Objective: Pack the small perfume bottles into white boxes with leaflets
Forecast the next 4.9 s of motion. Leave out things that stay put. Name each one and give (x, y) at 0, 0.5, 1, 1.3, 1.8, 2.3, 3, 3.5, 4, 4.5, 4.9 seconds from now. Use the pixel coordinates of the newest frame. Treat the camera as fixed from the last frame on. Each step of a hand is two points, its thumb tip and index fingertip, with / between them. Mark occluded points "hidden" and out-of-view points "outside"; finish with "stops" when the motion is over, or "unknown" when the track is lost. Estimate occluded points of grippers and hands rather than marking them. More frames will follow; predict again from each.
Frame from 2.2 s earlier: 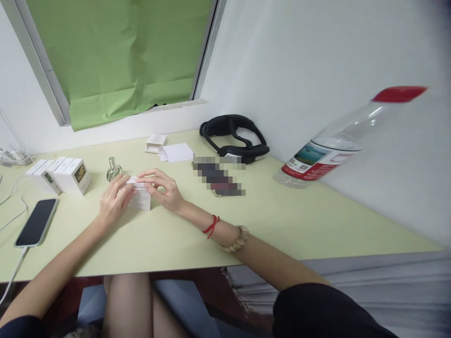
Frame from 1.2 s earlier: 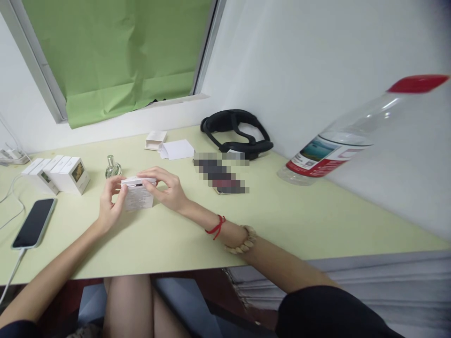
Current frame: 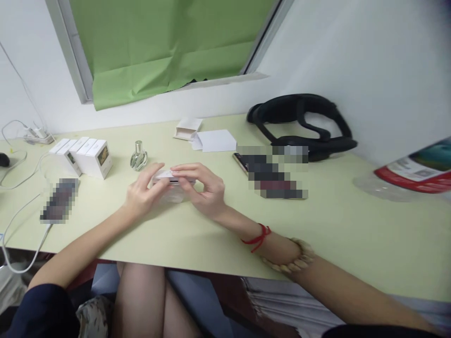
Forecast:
left hand: (166, 188)/(167, 183) (164, 187)/(168, 182) (163, 187)/(167, 180) (157, 180)/(166, 175) (158, 181)/(172, 176) (162, 178)/(168, 177) (171, 181)/(166, 172) (168, 179)/(172, 177) (171, 179)/(165, 173) stops
right hand: (179, 179)/(170, 180) (182, 177)/(172, 174) (183, 176)/(172, 169) (183, 172)/(172, 167) (181, 171)/(170, 166) (181, 169)/(168, 165) (179, 169)/(167, 164) (179, 169)/(167, 166) (181, 170)/(165, 170) (182, 174)/(165, 173) (179, 174)/(165, 173)

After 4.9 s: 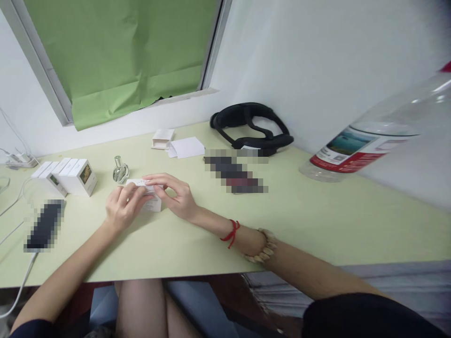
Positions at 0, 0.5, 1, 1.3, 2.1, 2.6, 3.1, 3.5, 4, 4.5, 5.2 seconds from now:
white perfume box with picture: (149, 195) (148, 196) (146, 197) (145, 195) (133, 193) (116, 189) (90, 187) (88, 183) (89, 179) stops
left hand: (148, 194)/(144, 189) (150, 193)/(143, 189) (148, 195)/(140, 189) (145, 196)/(135, 185) (132, 194)/(122, 175) (119, 179)/(112, 176) (92, 174)/(92, 168) (95, 170)/(100, 172) (104, 178)/(108, 173) (147, 206)/(151, 209) (147, 205)/(150, 207)
right hand: (155, 188)/(143, 188) (153, 189)/(145, 189) (153, 189)/(145, 190) (150, 191)/(145, 191) (142, 202)/(140, 168) (145, 209)/(134, 195) (143, 209)/(134, 204) (153, 190)/(151, 180) (166, 173)/(172, 156) (167, 171)/(173, 158) (168, 167)/(180, 155)

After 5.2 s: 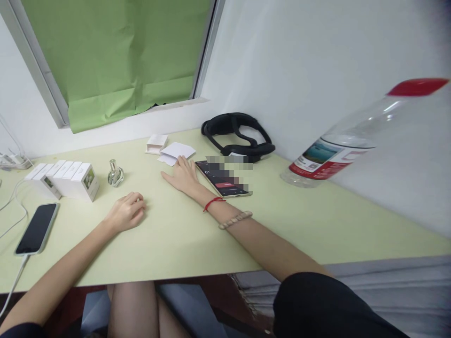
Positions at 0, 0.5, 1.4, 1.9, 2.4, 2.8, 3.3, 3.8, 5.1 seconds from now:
plain white folded paper insert: (178, 153) (142, 180) (141, 192) (135, 195) (139, 192) (148, 178) (174, 158) (174, 154) (184, 149)
white perfume box with white flower picture: (156, 144) (156, 144) (156, 144) (156, 144) (156, 144) (156, 144) (156, 144) (158, 139) (147, 160)
left hand: (141, 208)/(144, 211) (145, 206)/(120, 173) (136, 198)/(135, 179) (142, 209)/(135, 181) (150, 219)/(135, 178) (147, 208)/(142, 186) (150, 175)/(154, 168) (158, 167)/(160, 157) (155, 179)/(151, 177)
right hand: (162, 172)/(174, 160) (156, 176)/(144, 170) (143, 201)/(136, 169) (135, 205)/(130, 174) (132, 213)/(130, 175) (135, 196)/(142, 161) (152, 173)/(173, 144) (156, 172)/(173, 142) (161, 161)/(182, 138)

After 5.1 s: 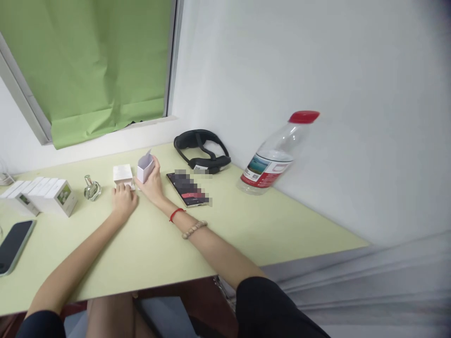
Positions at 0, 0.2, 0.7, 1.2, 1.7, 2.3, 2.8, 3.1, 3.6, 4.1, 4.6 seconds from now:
plain white folded paper insert: (145, 168) (142, 170) (137, 170) (134, 173) (133, 176) (132, 176) (115, 185) (109, 189) (107, 187) (105, 187) (104, 190)
white perfume box with white flower picture: (123, 176) (121, 190) (124, 200) (123, 206) (118, 207) (99, 195) (102, 197) (102, 202) (107, 200) (115, 204) (111, 202)
left hand: (132, 193)/(129, 191) (143, 211)/(142, 201) (118, 204)/(122, 194) (120, 216)/(117, 194) (117, 215)/(106, 202) (111, 207)/(89, 193) (108, 211)/(101, 196) (111, 214)/(103, 195) (110, 213)/(110, 211) (114, 217)/(117, 217) (115, 218)/(114, 212)
right hand: (135, 177)/(152, 156) (134, 180)/(150, 158) (129, 181)/(147, 159) (129, 183)/(146, 163) (132, 177)/(156, 158) (133, 176)/(152, 160) (142, 173)/(126, 175) (136, 176)/(117, 182) (138, 173)/(126, 177) (124, 187)/(134, 169) (113, 205)/(126, 178)

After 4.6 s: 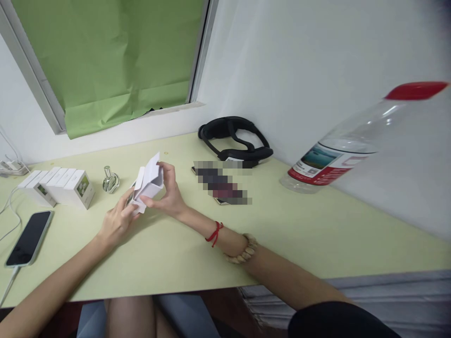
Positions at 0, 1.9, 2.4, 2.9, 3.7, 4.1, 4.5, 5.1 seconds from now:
plain white folded paper insert: (150, 180) (161, 167) (159, 175) stops
white perfume box with white flower picture: (137, 195) (127, 197) (130, 206) (128, 207) (127, 205) (117, 203) stops
left hand: (138, 212)/(138, 206) (119, 196)/(105, 178) (120, 192)/(118, 184) (114, 188)/(117, 187) (143, 218)/(135, 188) (134, 208)/(128, 186) (137, 209)/(129, 185) (136, 211)/(133, 189)
right hand: (138, 198)/(151, 168) (171, 163)/(181, 157) (150, 176)/(155, 157) (141, 222)/(128, 191) (136, 214)/(124, 201) (129, 207)/(125, 193) (133, 201)/(124, 195) (136, 207)/(128, 201)

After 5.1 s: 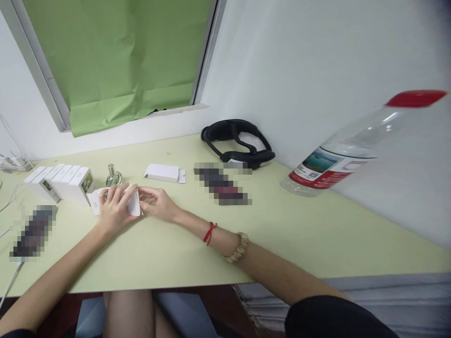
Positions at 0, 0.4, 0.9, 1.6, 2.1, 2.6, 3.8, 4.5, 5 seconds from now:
white perfume box with white flower picture: (121, 201) (121, 203) (121, 203) (124, 203) (126, 201) (138, 219) (142, 219) (141, 218) (129, 226)
left hand: (138, 209)/(136, 186) (140, 210)/(135, 185) (143, 210)/(135, 185) (146, 212)/(134, 184) (139, 202)/(127, 181) (139, 198)/(133, 194) (132, 192)/(132, 194) (129, 192)/(121, 186) (136, 196)/(131, 183)
right hand: (139, 204)/(131, 198) (137, 201)/(131, 199) (137, 199)/(128, 196) (140, 194)/(142, 201) (139, 190)/(138, 174) (145, 184)/(140, 182) (143, 182)/(138, 188) (145, 178)/(137, 181) (142, 184)/(134, 177)

